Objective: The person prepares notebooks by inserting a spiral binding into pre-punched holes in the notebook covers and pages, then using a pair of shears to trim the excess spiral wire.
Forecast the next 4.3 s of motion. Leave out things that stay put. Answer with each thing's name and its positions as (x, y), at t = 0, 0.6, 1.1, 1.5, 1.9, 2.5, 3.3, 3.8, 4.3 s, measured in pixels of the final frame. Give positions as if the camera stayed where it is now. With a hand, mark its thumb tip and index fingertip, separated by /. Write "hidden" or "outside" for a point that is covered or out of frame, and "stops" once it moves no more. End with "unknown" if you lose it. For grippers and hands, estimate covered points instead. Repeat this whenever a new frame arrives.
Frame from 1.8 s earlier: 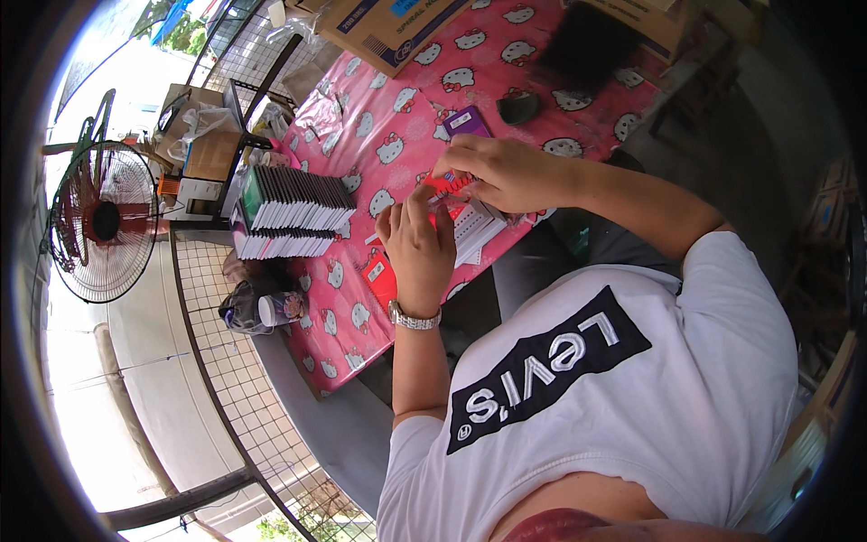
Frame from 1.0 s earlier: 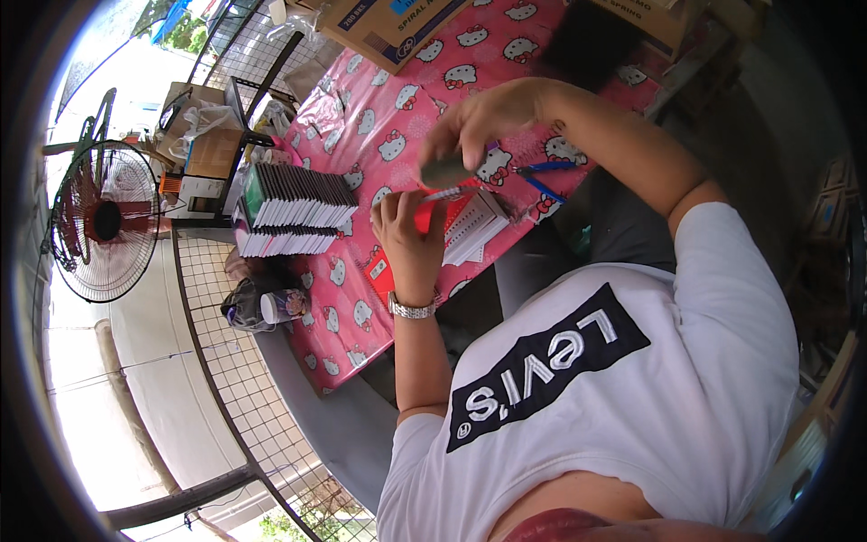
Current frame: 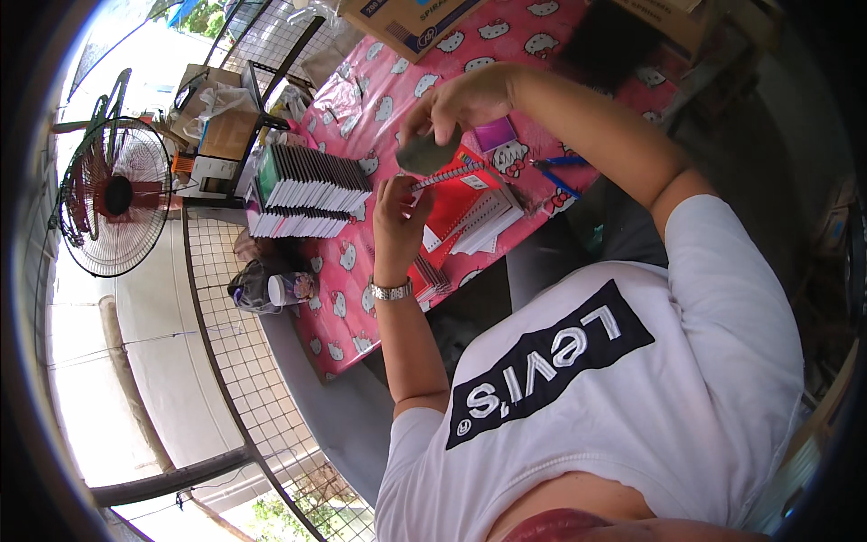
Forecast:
dark gray-green stone: (427, 153) (430, 145) (439, 97) (547, 108) stops
blue-handled wire shears: (554, 172) (554, 172) (554, 172) (554, 172) (552, 170) (431, 220) (568, 169) stops
red pocket notebook: (454, 180) (461, 179) (447, 180) (437, 168) (441, 169) (420, 159) (404, 265) (388, 256) (388, 256)
red pocket notebook: (450, 213) (450, 213) (450, 213) (450, 213) (450, 213) (450, 213) (450, 213) (450, 213) (461, 178)
left hand: (432, 192)/(417, 178) (423, 190)/(416, 179) (417, 188)/(410, 180) (405, 192)/(401, 186) (414, 187)/(411, 183) (410, 209)/(404, 196) (399, 264)/(380, 246) (436, 216)/(420, 196) (468, 212)/(468, 189)
right hand: (445, 152)/(411, 162) (433, 134)/(407, 147) (451, 108)/(438, 106) (550, 167)/(549, 128) (559, 180)/(552, 151) (456, 234)/(436, 205) (578, 88)/(579, 77) (574, 63)/(569, 49) (534, 168)/(509, 154)

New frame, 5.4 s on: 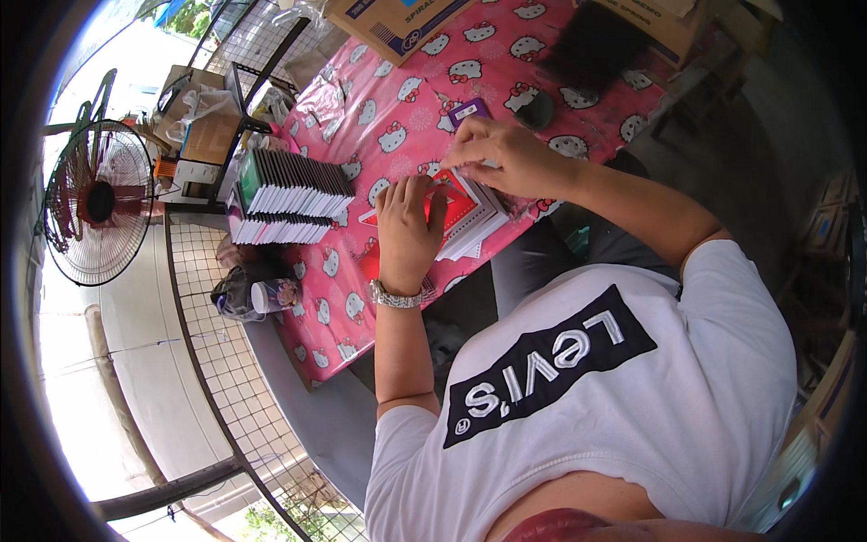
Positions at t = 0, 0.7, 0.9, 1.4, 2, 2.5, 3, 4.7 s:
dark gray-green stone: (535, 111) (535, 111) (535, 111) (439, 136) (452, 163) (436, 150) (521, 110) (527, 113)
red pocket notebook: (436, 194) (443, 194) (450, 190) (437, 215) (446, 198) (448, 194) (457, 184) (369, 270)
left hand: (436, 192)/(433, 180) (439, 194)/(434, 181) (436, 205)/(431, 188) (424, 212)/(412, 197) (455, 199)/(429, 184) (423, 202)/(412, 188) (415, 194)/(411, 186) (381, 302)/(375, 303)
right hand: (468, 167)/(445, 162) (459, 174)/(447, 165) (454, 195)/(437, 181) (462, 148)/(445, 140) (464, 175)/(430, 171) (450, 168)/(419, 170) (511, 121)/(505, 101) (545, 115)/(546, 99)

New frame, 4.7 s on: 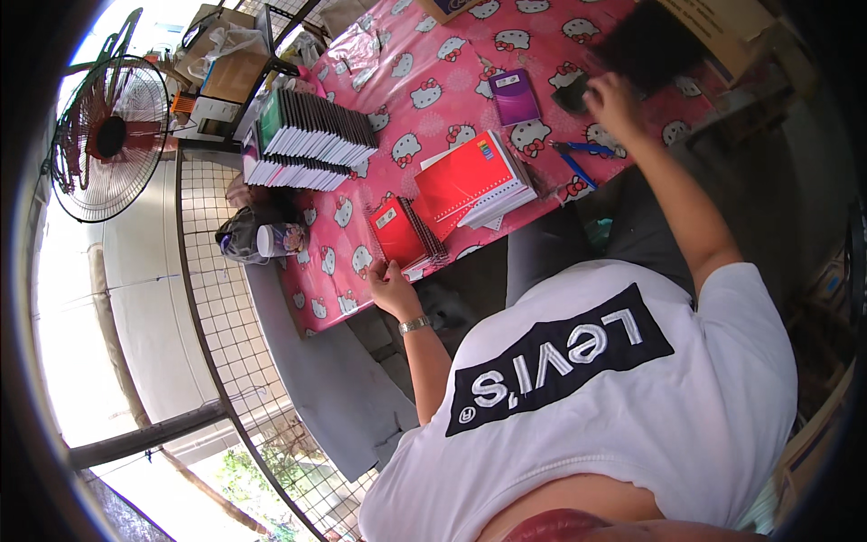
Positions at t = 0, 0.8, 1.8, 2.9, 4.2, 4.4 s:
dark gray-green stone: (572, 95) (572, 95) (572, 95) (572, 95) (505, 135) (497, 127)
red pocket notebook: (462, 175) (480, 163) (474, 151) (474, 153) (474, 164) (465, 168)
left hand: (391, 258)/(385, 258) (485, 192)/(490, 170) (464, 173)/(467, 152) (478, 147)/(474, 135) (483, 164)/(468, 146) (453, 162)/(441, 146)
right hand: (591, 99)/(595, 84) (590, 90)/(578, 73) (524, 143)/(518, 139) (514, 136)/(492, 131) (508, 123)/(478, 128) (502, 132)/(476, 123)

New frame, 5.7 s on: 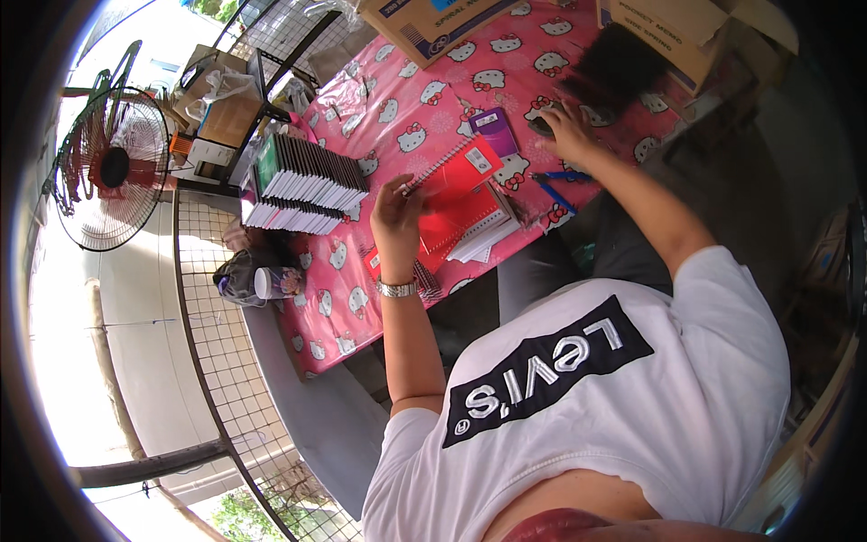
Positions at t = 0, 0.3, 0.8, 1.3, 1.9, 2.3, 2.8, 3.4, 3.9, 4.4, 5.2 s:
blue-handled wire shears: (557, 184) (541, 189) (566, 221) (584, 246) (539, 248) (472, 231) (533, 165) (570, 177) stops
red pocket notebook: (455, 173) (443, 174) (456, 171) (462, 171) (465, 178) (446, 175) (355, 282) (389, 275) (397, 262) stops
red pocket notebook: (461, 217) (461, 217) (461, 217) (461, 217) (461, 217) (461, 217) (461, 217) (461, 217) (466, 200) stops
left hand: (422, 189)/(418, 180) (416, 194)/(415, 184) (419, 197)/(418, 190) (424, 197)/(421, 190) (441, 213)/(431, 199) (434, 220)/(424, 202) (341, 243)/(343, 237) (381, 267)/(364, 257) (473, 246)/(477, 218) (470, 233)/(476, 214) (442, 209)/(439, 188)
right hand: (538, 145)/(542, 112) (546, 204)/(545, 171) (555, 212)/(550, 191) (571, 256)/(577, 234) (495, 247)/(510, 218) (463, 224)/(464, 190) (534, 165)/(545, 144) (590, 91)/(593, 82) (591, 75)/(590, 63) (460, 185)/(463, 172) (481, 191)/(478, 158)

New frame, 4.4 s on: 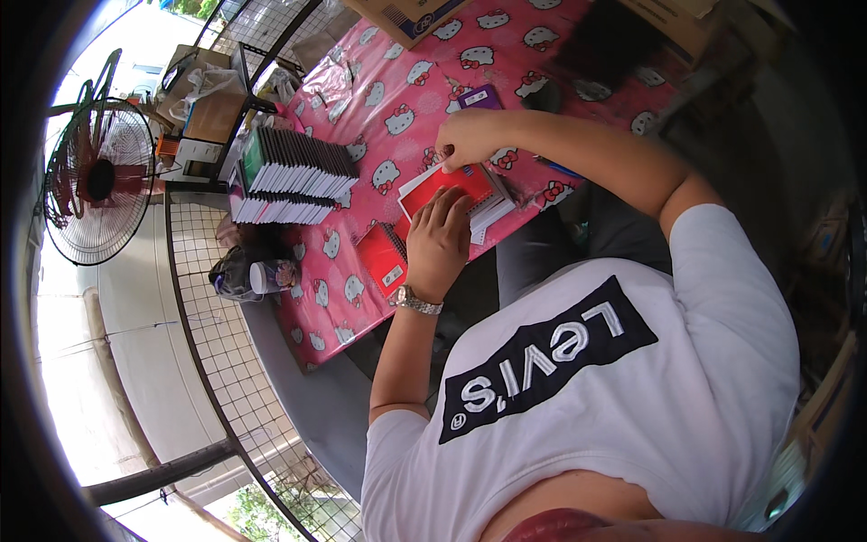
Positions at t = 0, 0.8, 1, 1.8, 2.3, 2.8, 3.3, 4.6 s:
dark gray-green stone: (540, 98) (540, 98) (540, 98) (540, 98) (539, 102) (469, 147) (464, 160) (538, 99)
red pocket notebook: (446, 190) (449, 194) (456, 185) (458, 180) (463, 190) (457, 192) (451, 194) (428, 158)
left hand: (462, 218)/(467, 197) (432, 194)/(427, 173) (442, 186)/(436, 168) (458, 191)/(449, 174) (454, 191)/(447, 176) (469, 191)/(448, 178) (464, 191)/(443, 174) (401, 193)/(397, 185)
right hand: (450, 168)/(452, 154) (471, 174)/(466, 140) (468, 198)/(459, 155) (480, 179)/(468, 162) (527, 110)/(531, 88) (493, 153)/(457, 158) (487, 155)/(461, 153) (555, 179)/(550, 141)

